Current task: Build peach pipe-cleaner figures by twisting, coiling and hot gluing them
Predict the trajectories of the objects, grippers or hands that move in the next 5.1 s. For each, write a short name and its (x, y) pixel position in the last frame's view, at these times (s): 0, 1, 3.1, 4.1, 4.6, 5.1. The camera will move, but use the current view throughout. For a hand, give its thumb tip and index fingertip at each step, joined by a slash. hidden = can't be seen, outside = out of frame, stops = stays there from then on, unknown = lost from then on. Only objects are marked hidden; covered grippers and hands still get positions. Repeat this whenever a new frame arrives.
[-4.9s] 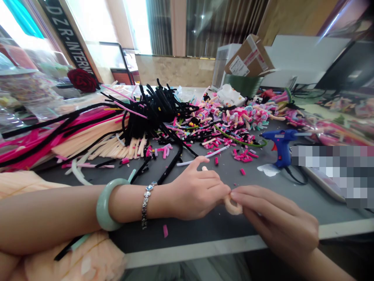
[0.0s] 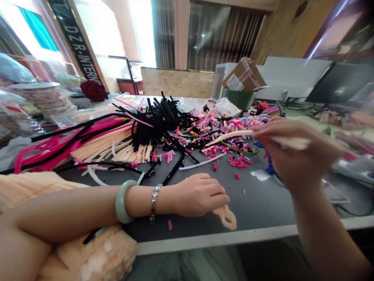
peach pipe-cleaner figure: (223, 213) (223, 215) (219, 168) (217, 175) stops
peach pipe cleaner: (252, 133) (253, 132) hidden (267, 219) (273, 219) (272, 214)
peach pipe cleaner: (248, 133) (248, 127) (214, 153) stops
left hand: (223, 203)/(225, 203) (220, 203)/(223, 204) (222, 176)/(220, 176) (226, 181)/(224, 175) (224, 180)/(227, 174) (224, 181)/(229, 175)

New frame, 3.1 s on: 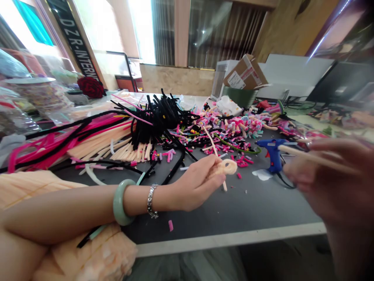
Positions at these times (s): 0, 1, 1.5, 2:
peach pipe-cleaner figure: (222, 168) (220, 175) stops
left hand: (225, 176)/(223, 176) (229, 181)/(227, 175) (227, 180)/(229, 174) (227, 181)/(232, 175)

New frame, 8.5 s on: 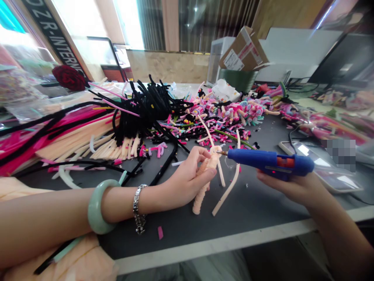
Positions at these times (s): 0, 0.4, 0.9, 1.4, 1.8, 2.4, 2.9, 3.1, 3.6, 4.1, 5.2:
blue hot glue gun: (273, 164) (273, 164) (273, 164) (273, 164) (272, 164) (272, 164) (273, 165) (273, 164) (278, 148) (287, 138) (279, 123)
right hand: (255, 175)/(262, 177) (257, 177)/(263, 179) (257, 177)/(261, 179) (257, 177)/(265, 181) (256, 177)/(264, 180) (257, 177)/(269, 183) (257, 179)/(259, 175) (258, 178)/(257, 174) (262, 160)/(261, 157) (270, 148)/(270, 149) (268, 128)/(273, 125)

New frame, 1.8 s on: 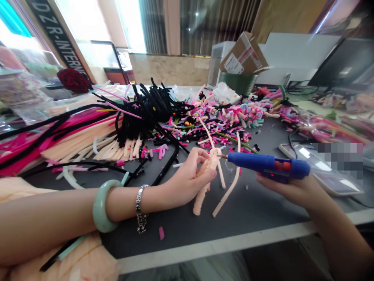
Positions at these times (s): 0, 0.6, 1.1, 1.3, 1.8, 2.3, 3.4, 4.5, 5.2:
blue hot glue gun: (272, 166) (272, 166) (272, 167) (272, 166) (277, 150) (286, 141) (279, 125) hidden (276, 129)
right hand: (255, 179)/(264, 182) (257, 179)/(269, 185) (257, 180)/(259, 177) (258, 179)/(257, 176) (262, 162)/(260, 159) (270, 150)/(269, 151) (268, 131)/(273, 128) unknown

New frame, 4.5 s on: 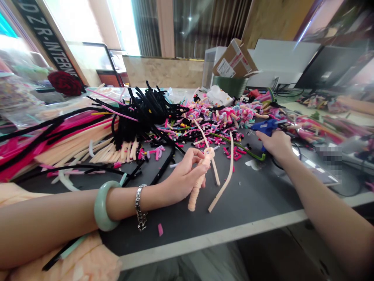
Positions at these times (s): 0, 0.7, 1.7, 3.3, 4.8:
left hand: (210, 163)/(204, 162) (211, 164)/(204, 161) (211, 164)/(204, 162) (210, 164)/(204, 161) (212, 173)/(210, 160)

